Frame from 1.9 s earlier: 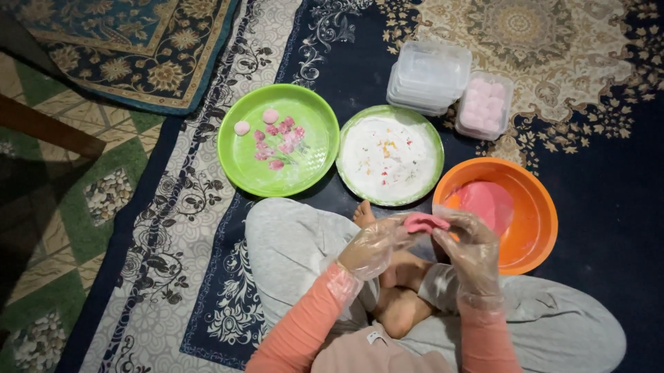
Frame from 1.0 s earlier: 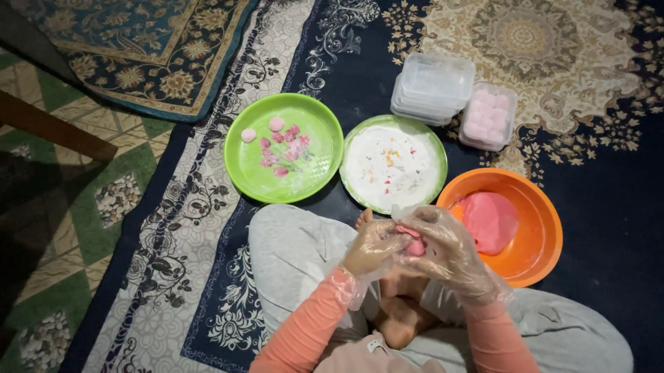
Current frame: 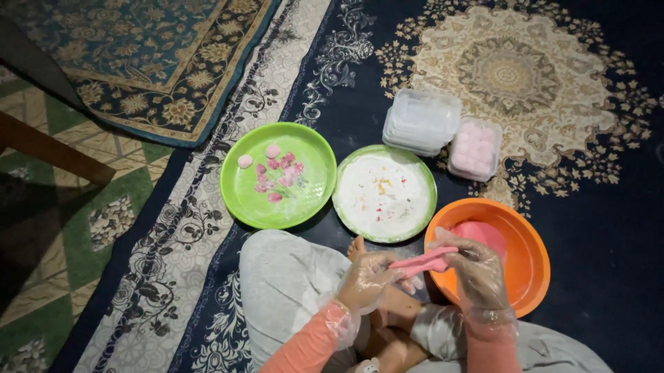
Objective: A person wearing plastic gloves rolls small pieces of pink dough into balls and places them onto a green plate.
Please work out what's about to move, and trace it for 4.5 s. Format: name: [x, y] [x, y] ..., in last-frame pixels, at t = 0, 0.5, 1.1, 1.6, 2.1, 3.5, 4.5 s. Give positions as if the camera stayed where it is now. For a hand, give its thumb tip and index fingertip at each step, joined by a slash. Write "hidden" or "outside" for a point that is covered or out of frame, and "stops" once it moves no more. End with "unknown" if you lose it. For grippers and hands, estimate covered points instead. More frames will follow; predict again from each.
small piece of pink dough: [423, 261] [426, 241] [433, 261] [428, 263] [434, 262] [430, 264] [439, 265]
left hand: [401, 274]/[408, 267] [411, 257]/[421, 238] [429, 269]/[438, 260] [421, 266]/[421, 261] [414, 267]/[416, 257] [434, 277]/[438, 262] [417, 272]/[421, 270]
right hand: [450, 260]/[446, 243] [448, 258]/[447, 237] [417, 272]/[431, 235] [428, 280]/[431, 263] [453, 264]/[456, 250] [416, 278]/[424, 245] [468, 257]/[463, 246]

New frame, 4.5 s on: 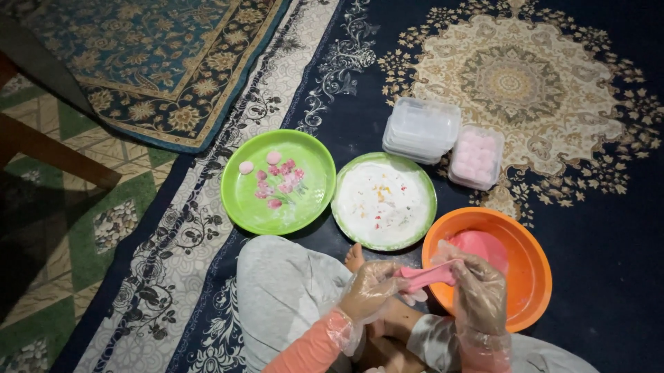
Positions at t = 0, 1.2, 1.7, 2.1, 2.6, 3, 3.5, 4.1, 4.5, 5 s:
small piece of pink dough: [427, 276] [406, 283] [413, 277] [421, 279] [419, 271] [419, 260] [411, 279] [411, 271] [423, 270] [423, 262]
left hand: [406, 282]/[409, 280] [414, 294]/[418, 287] [406, 282]/[406, 280] [403, 285]/[409, 279] [398, 277]/[402, 271] [398, 268]/[408, 258] [415, 293]/[420, 272] [403, 278]/[404, 273] [400, 276]/[403, 271] [404, 278]/[412, 261]
right hand: [457, 268]/[452, 256] [398, 297]/[393, 263] [414, 291]/[415, 276] [440, 282]/[445, 273] [445, 275]/[447, 260] [437, 276]/[445, 242] [401, 294]/[402, 259] [423, 279]/[424, 265] [451, 269]/[452, 256] [449, 265]/[449, 250]

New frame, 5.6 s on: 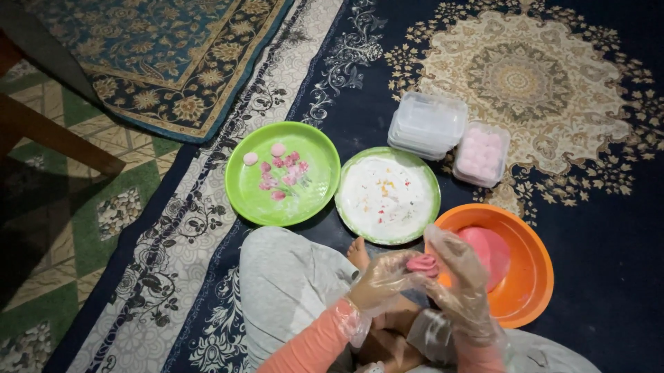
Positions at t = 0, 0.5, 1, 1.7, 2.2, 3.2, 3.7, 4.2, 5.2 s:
small piece of pink dough: [422, 265] [413, 272] [422, 269] [427, 259] [419, 259] [420, 272] [427, 267] [417, 252] [410, 280]
left hand: [421, 282]/[429, 264] [418, 282]/[422, 269] [409, 273]/[410, 267] [405, 271]/[413, 255] [412, 273]/[418, 258] [408, 277]/[413, 273] [399, 267]/[401, 269] [389, 257]/[406, 251] [411, 289]/[418, 279]
right hand: [411, 280]/[430, 238] [404, 287]/[407, 264] [442, 279]/[448, 269] [451, 268]/[454, 248] [419, 277]/[438, 241] [429, 284]/[432, 272] [463, 264]/[457, 254] [443, 271]/[439, 247] [397, 288]/[404, 267]

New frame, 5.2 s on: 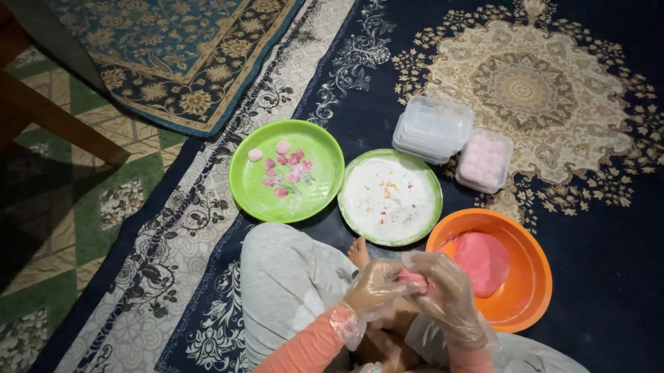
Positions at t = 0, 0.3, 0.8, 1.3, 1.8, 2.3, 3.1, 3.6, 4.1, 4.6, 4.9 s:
small piece of pink dough: [413, 279] [417, 275] [424, 269] [423, 261] [414, 264] [405, 279] [426, 277] [430, 272] [431, 253] [421, 263] [411, 276]
left hand: [414, 288]/[421, 278] [406, 278]/[407, 277] [401, 269]/[405, 272] [405, 264]/[419, 263] [416, 282]/[422, 265] [418, 291]/[415, 279] [414, 275]/[414, 278] [408, 271]/[408, 278] [414, 270]/[424, 259] [422, 282]/[431, 260] [423, 288]/[430, 276]
right hand: [400, 287]/[408, 266] [414, 291]/[420, 273] [449, 275]/[445, 267] [454, 265]/[436, 254] [421, 285]/[428, 260] [394, 285]/[398, 262] [436, 290]/[442, 271] [464, 276]/[466, 259] [437, 273]/[454, 239] [413, 279]/[439, 243] [406, 286]/[409, 264]

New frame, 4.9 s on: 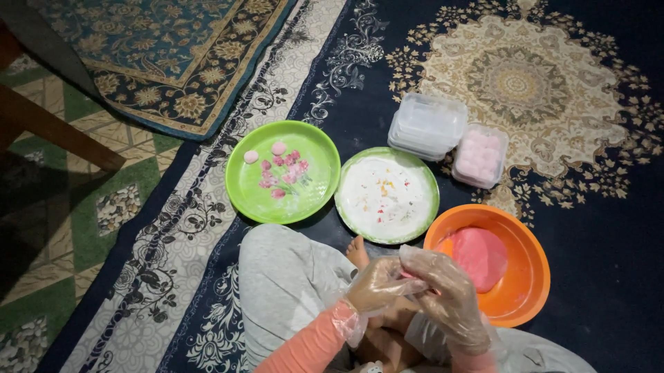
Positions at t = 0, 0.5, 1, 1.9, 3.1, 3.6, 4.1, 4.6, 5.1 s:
small piece of pink dough: [408, 275] [418, 270] [423, 268] [415, 264] [419, 273] [424, 266] [419, 258] [418, 279] [416, 273]
left hand: [419, 286]/[427, 274] [409, 272]/[412, 266] [400, 267]/[400, 265] [412, 276]/[420, 260] [402, 272]/[406, 266] [400, 262]/[406, 261] [394, 252]/[422, 259] [417, 296]/[426, 272] [411, 279]/[420, 278]
right hand: [402, 284]/[405, 262] [427, 288]/[430, 270] [456, 277]/[457, 262] [413, 283]/[431, 249] [433, 287]/[434, 277] [455, 273]/[447, 261] [438, 283]/[443, 252] [403, 291]/[409, 255] [413, 289]/[410, 267]

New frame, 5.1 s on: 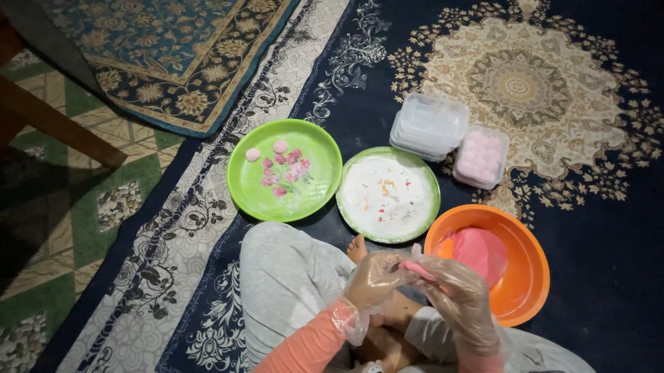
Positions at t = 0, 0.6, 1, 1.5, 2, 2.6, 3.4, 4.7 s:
small piece of pink dough: [417, 269] [431, 267] [456, 247] [427, 249] [410, 265] [416, 266] [403, 266] [403, 245]
left hand: [412, 276]/[422, 274] [398, 257]/[416, 263] [386, 241]/[413, 244] [390, 240]/[417, 246] [414, 275]/[423, 263] [401, 266]/[404, 265] [401, 280]/[411, 265] [380, 254]/[388, 244]
right hand: [414, 285]/[412, 263] [451, 273]/[446, 259] [463, 269]/[464, 247] [436, 275]/[434, 251] [408, 276]/[412, 249] [445, 278]/[445, 264] [391, 280]/[410, 239] [425, 257]/[422, 236]

